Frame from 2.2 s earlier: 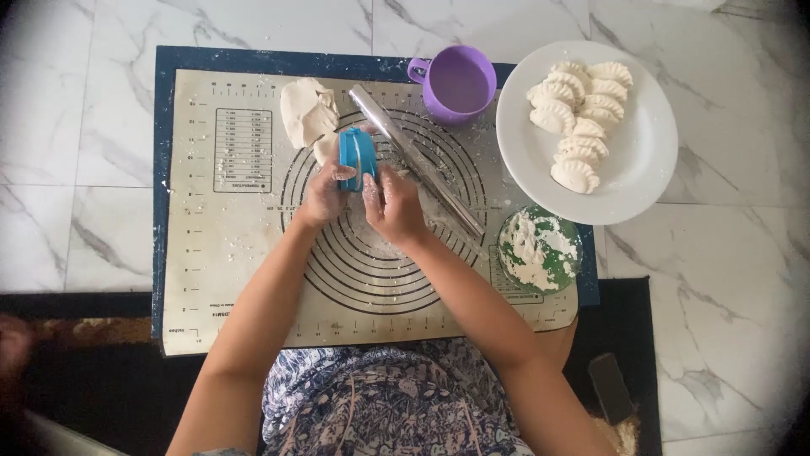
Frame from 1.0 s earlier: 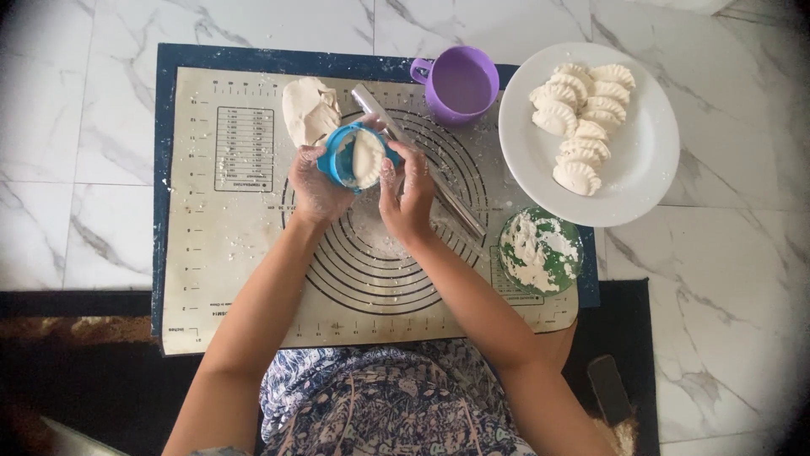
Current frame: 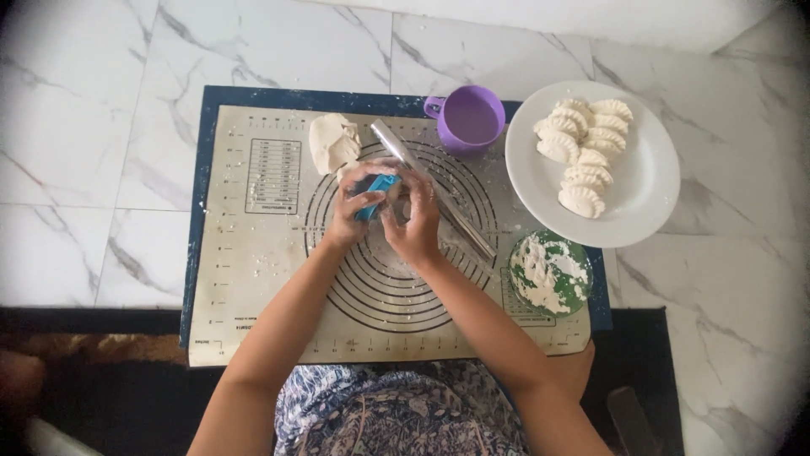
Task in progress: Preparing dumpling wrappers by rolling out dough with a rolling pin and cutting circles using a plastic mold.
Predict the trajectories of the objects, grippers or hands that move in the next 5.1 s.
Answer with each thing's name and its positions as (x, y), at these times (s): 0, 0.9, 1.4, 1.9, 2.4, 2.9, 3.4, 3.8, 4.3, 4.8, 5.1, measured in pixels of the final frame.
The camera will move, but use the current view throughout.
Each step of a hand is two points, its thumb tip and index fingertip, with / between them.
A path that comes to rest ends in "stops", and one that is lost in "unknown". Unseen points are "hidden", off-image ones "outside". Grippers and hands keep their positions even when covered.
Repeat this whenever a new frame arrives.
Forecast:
blue plastic dumpling mold: (376, 195) (371, 191) (371, 192) (377, 190) (377, 181) (376, 181) (377, 180) (380, 179) (377, 185) stops
left hand: (375, 202)/(389, 172) (365, 178)/(376, 167) (366, 177)/(394, 155) (376, 189)/(396, 159) (379, 188)/(394, 153) (378, 183)/(394, 152) (384, 192)/(386, 157) (390, 198)/(387, 154) (389, 210)/(388, 157) (390, 213)/(388, 161) (383, 213)/(385, 159)
right hand: (383, 201)/(396, 171) (382, 187)/(388, 160) (381, 187)/(386, 161) (386, 186)/(391, 157) (382, 189)/(394, 156) (379, 191)/(391, 155) (378, 192)/(389, 159) stops

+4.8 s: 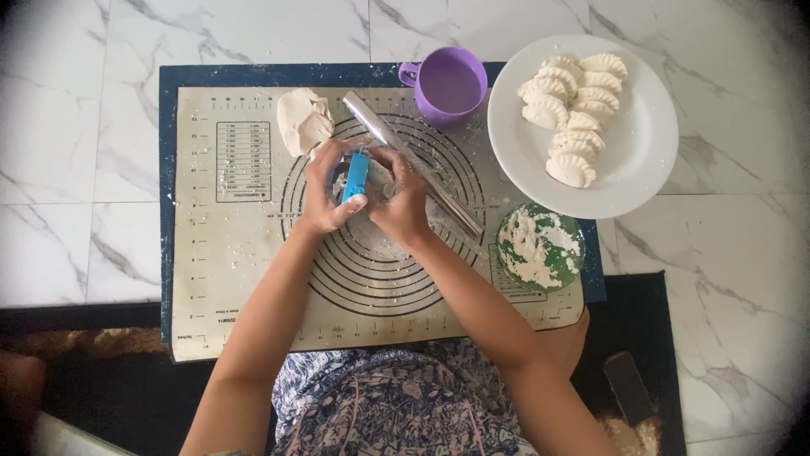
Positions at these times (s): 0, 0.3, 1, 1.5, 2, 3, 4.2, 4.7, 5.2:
blue plastic dumpling mold: (354, 176) (351, 175) (326, 165) (328, 166) (326, 169) (326, 176) (325, 161) (335, 170) (336, 173)
crimped dumpling: (377, 179) (378, 177) (391, 159) (478, 132) (530, 126) stops
clear plastic knife: hidden hidden hidden (450, 233) (450, 233) (446, 233) (400, 200) (387, 205) (386, 205)
left hand: (370, 207)/(367, 148) (363, 206)/(364, 146) (298, 163)/(331, 125) (301, 164)/(333, 123) (293, 167)/(327, 128) (317, 180)/(333, 130) (301, 160)/(321, 120) (341, 176)/(333, 137) (343, 180)/(337, 139)
right hand: (358, 182)/(370, 151) (358, 179)/(371, 150) (384, 156)/(383, 145) (481, 123)/(485, 110) (503, 131)/(517, 108) (421, 218)/(430, 201) (381, 179)/(381, 162) (371, 194)/(379, 176) (376, 195)/(378, 192)

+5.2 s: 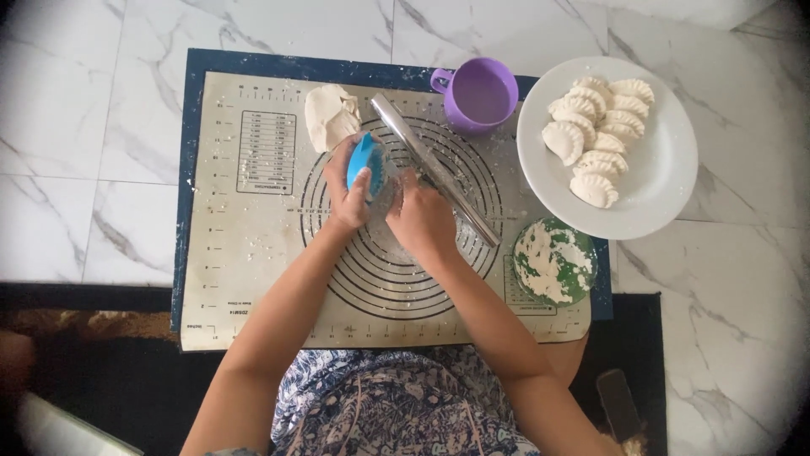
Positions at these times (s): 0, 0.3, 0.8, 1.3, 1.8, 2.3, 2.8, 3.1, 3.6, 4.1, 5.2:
blue plastic dumpling mold: (364, 166) (368, 167) (369, 173) (370, 176) (373, 178) (375, 181) (375, 180) (374, 182) (376, 188) (377, 192) (368, 204)
clear plastic knife: (415, 203) (415, 204) (415, 200) (416, 195) (415, 194) (416, 189) (415, 186) (414, 185) (417, 187) (422, 190) (433, 209)
left hand: (373, 174)/(369, 133) (375, 176)/(372, 133) (375, 166)/(374, 133) (379, 166)/(382, 134) (375, 170)/(377, 147) (382, 168)/(383, 144) (373, 165)/(384, 140) (365, 167)/(379, 144) (359, 174)/(378, 157) (366, 173)/(388, 164) (359, 157)/(373, 190)
right hand: (402, 192)/(402, 189) (400, 189)/(401, 191) (401, 184)/(402, 186) (406, 184)/(406, 184) (406, 181)/(410, 182) (409, 181)/(410, 176) (410, 180)/(410, 175) (411, 181)/(409, 177) (412, 179)/(408, 180) (415, 181)/(409, 179) (409, 194)/(401, 182)

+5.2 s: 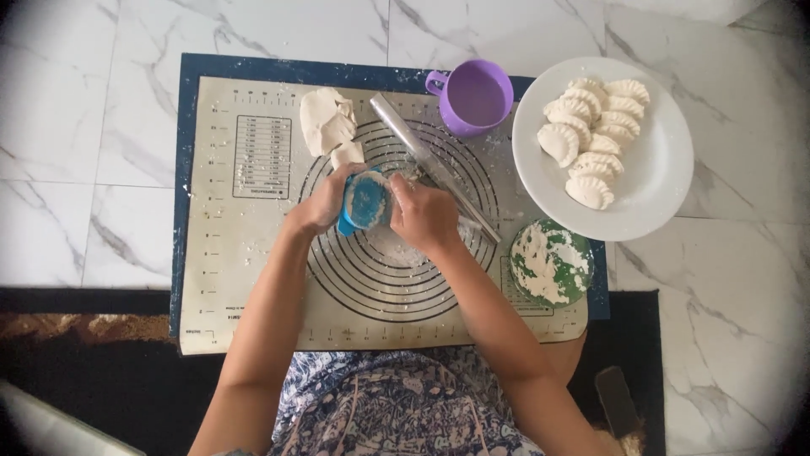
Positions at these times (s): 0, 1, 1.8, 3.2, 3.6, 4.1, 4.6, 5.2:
blue plastic dumpling mold: (363, 203) (355, 180) (354, 164) (366, 207) (368, 210) (367, 202) (351, 170) (355, 168)
clear plastic knife: (428, 206) (409, 186) (407, 179) (434, 197) (432, 196) (434, 196) (433, 198) (425, 198)
left hand: (352, 155)/(367, 188) (336, 137)/(360, 144) (327, 134)/(366, 126) (362, 158)/(371, 192) (367, 161)/(382, 193) (369, 150)/(372, 191) (349, 156)/(374, 134) (313, 139)/(373, 121)
right hand: (404, 191)/(396, 179) (390, 175)/(379, 166) (400, 178)/(398, 165) (401, 189)/(389, 180) (400, 185)/(388, 178) (398, 186)/(389, 183) (389, 190)/(393, 182) (379, 179)/(400, 193)

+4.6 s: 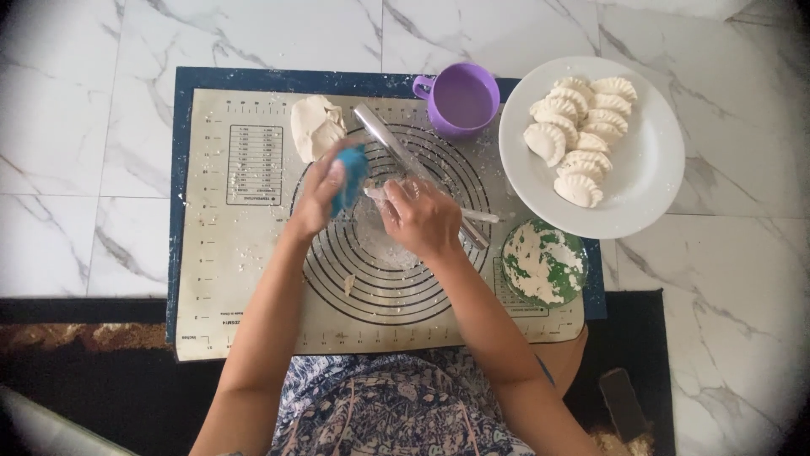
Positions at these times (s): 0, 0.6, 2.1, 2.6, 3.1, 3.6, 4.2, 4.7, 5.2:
blue plastic dumpling mold: (348, 177) (352, 175) (367, 183) (366, 181) (365, 179) (356, 176) (351, 191) (354, 202) (354, 208)
clear plastic knife: (430, 204) (422, 204) (407, 199) (401, 197) (397, 199) (403, 194) (417, 198) stops
left hand: (345, 164)/(370, 141) (309, 148)/(369, 128) (344, 175)/(386, 142) (342, 167)/(384, 140) (331, 162)/(381, 139) (314, 150)/(376, 127) (335, 157)/(367, 152) (344, 159)/(363, 183) (349, 165)/(366, 187)

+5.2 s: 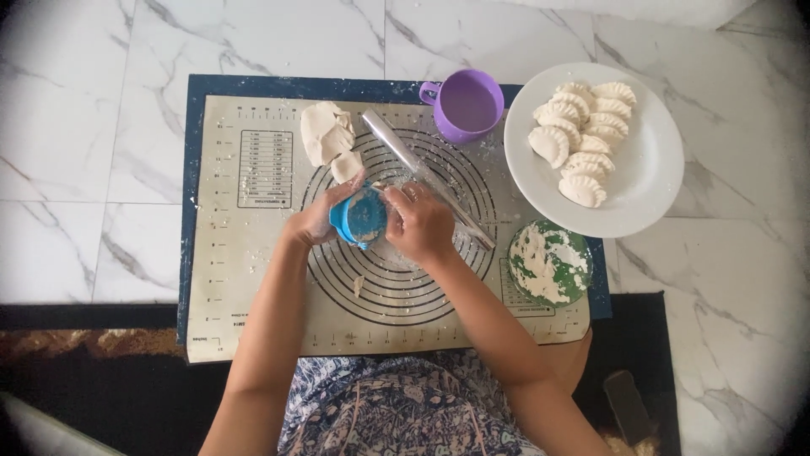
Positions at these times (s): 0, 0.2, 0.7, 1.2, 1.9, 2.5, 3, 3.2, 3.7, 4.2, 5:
blue plastic dumpling mold: (359, 215) (362, 221) (351, 182) (351, 172) (360, 188) (348, 194) (330, 185) (337, 182) (343, 183) stops
clear plastic knife: (423, 209) (430, 209) (419, 210) (403, 181) (401, 198) (408, 204) (397, 205) (392, 205) (393, 200) (397, 197) (401, 193)
left hand: (354, 173)/(371, 195) (356, 177)/(373, 197) (340, 152)/(376, 142) (341, 153)/(363, 151) (375, 183)/(385, 154) (362, 200)/(369, 158) (312, 183)/(333, 149) (323, 181)/(345, 145) (336, 185)/(356, 132) (344, 192)/(362, 143) (359, 192)/(367, 147)
right hand: (398, 206)/(388, 195) (396, 204)/(390, 201) (385, 195)/(398, 201) (399, 184)/(394, 172) (399, 197)/(393, 178) (388, 203)/(386, 196) (377, 198)/(377, 190) (374, 204)/(374, 196) (384, 202)/(377, 195) (390, 197)/(388, 188) (398, 194)/(394, 184)

